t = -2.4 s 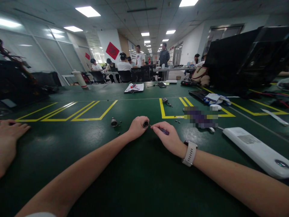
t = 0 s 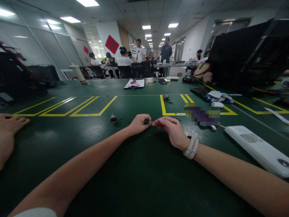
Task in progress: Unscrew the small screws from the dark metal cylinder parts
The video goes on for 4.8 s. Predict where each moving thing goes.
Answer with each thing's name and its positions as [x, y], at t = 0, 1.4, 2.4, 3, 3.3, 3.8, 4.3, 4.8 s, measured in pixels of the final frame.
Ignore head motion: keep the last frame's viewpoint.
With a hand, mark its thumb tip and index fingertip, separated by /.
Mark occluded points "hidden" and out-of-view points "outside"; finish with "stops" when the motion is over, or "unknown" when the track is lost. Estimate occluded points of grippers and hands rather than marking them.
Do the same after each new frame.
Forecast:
right hand: [158, 120]/[155, 122] [162, 120]/[159, 122] [154, 125]/[151, 127] [157, 121]/[153, 125] [160, 118]/[157, 121] [160, 119]/[156, 122] [160, 117]/[157, 121] [162, 118]/[161, 122]

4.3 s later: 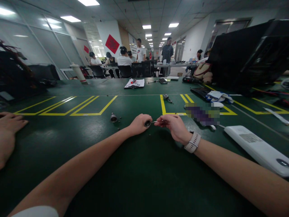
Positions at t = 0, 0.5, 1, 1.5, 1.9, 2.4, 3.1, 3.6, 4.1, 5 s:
dark metal cylinder with silver rim: [148, 123] [146, 121] [133, 105] [130, 100] [142, 116] [148, 133] [155, 145] [160, 154] [159, 158] [156, 151]
small purple-handled screwdriver: [160, 121] [161, 123] [152, 127] [143, 164] [181, 159] [189, 144] [187, 143] [200, 172] [195, 190] [188, 149]
left hand: [150, 124]/[150, 126] [151, 123]/[149, 124] [144, 105]/[138, 107] [140, 99]/[136, 101] [152, 121]/[150, 117] [153, 142]/[152, 128] [157, 149]/[158, 137] [163, 159]/[164, 144] [164, 159]/[166, 149] [161, 153]/[161, 143]
right hand: [160, 117]/[157, 121] [162, 118]/[161, 122] [147, 128]/[144, 125] [143, 175]/[134, 174] [178, 168]/[164, 160] [180, 133]/[184, 149] [177, 134]/[180, 149] [181, 162]/[181, 178] [173, 180]/[175, 192] [175, 142]/[181, 159]

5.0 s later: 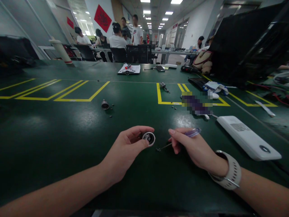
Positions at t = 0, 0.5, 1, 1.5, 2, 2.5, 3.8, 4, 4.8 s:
dark metal cylinder with silver rim: [148, 139] [151, 141] [153, 144] [153, 148] [150, 140] [151, 140] [152, 142] [153, 143] [157, 146]
small purple-handled screwdriver: [182, 137] [181, 137] [194, 152] [187, 172] [191, 136] [180, 139] [180, 149] [180, 146] [191, 164]
left hand: [153, 141]/[154, 131] [154, 141]/[155, 132] [158, 145]/[159, 135] [158, 146]/[161, 140] [155, 143]/[154, 133] [154, 143]/[151, 132] [157, 146]/[154, 134] [155, 146]/[156, 134] [159, 148]/[158, 140]
right hand: [169, 131]/[173, 147] [169, 128]/[172, 143] [177, 142]/[175, 160] [169, 164]/[168, 173] [180, 128]/[180, 148] [168, 132]/[171, 149] [162, 144]/[169, 163] [164, 140]/[170, 158] [174, 156]/[175, 169]

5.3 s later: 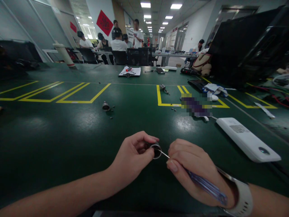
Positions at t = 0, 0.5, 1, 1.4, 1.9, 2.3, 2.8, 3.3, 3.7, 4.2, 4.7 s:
dark metal cylinder with silver rim: [155, 151] [155, 152] [143, 123] [141, 106] [139, 108] stops
small purple-handled screwdriver: [188, 173] [187, 179] [179, 130] [159, 105] [155, 113] [152, 112] [152, 114] [153, 113] [151, 113] [152, 115] [152, 112]
left hand: [156, 151]/[157, 147] [155, 151]/[158, 148] [147, 130]/[148, 116] [145, 111]/[142, 105] [146, 112]/[142, 111] [146, 109]/[141, 110] [142, 108]/[140, 110] [142, 110]/[141, 111] [143, 110]/[141, 112] [141, 110]/[140, 112] [145, 111]/[142, 112]
right hand: [169, 164]/[170, 176] [168, 168]/[168, 179] [168, 128]/[165, 134] [154, 101]/[153, 105] [150, 111]/[148, 113] [151, 110]/[150, 112] [150, 112]/[149, 114] [152, 112]/[151, 114] [153, 111]/[152, 113] [151, 112]/[151, 115] [155, 111]/[153, 112]

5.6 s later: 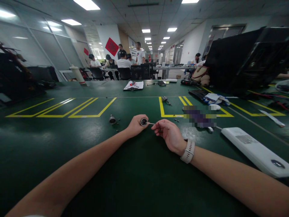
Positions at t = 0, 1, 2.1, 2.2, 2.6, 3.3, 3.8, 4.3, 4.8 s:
right hand: [159, 124]/[158, 125] [160, 123]/[159, 124] [157, 124]/[156, 127] [154, 125]/[152, 128] [151, 127]/[149, 128] [155, 124]/[153, 125] stops

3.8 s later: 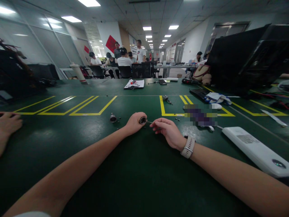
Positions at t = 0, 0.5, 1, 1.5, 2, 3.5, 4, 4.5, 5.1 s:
right hand: [156, 123]/[154, 124] [156, 123]/[154, 125] [157, 122]/[156, 123] [155, 124]/[153, 124] [156, 123]/[155, 124] [152, 126]/[149, 127] [153, 125]/[151, 126] [157, 122]/[155, 123] [155, 124]/[153, 126]

